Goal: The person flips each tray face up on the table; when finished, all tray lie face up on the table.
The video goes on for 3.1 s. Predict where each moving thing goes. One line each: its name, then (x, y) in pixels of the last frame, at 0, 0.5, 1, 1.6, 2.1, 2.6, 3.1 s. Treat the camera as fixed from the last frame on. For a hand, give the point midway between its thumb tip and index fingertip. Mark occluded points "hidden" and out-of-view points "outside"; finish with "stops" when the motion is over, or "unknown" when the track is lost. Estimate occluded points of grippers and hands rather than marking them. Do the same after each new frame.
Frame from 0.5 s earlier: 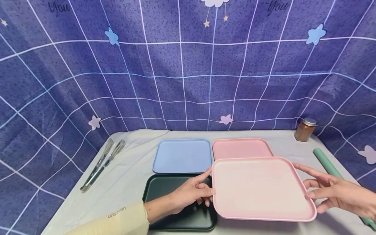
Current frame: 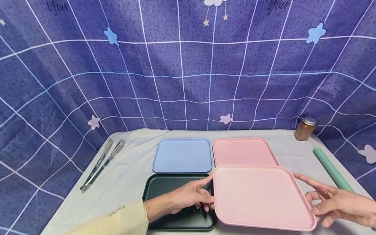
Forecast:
left hand: (213, 184) (214, 189) (217, 190) (216, 193) stops
right hand: (300, 191) (299, 200) (299, 203) (298, 200) (296, 200) (292, 198) unknown

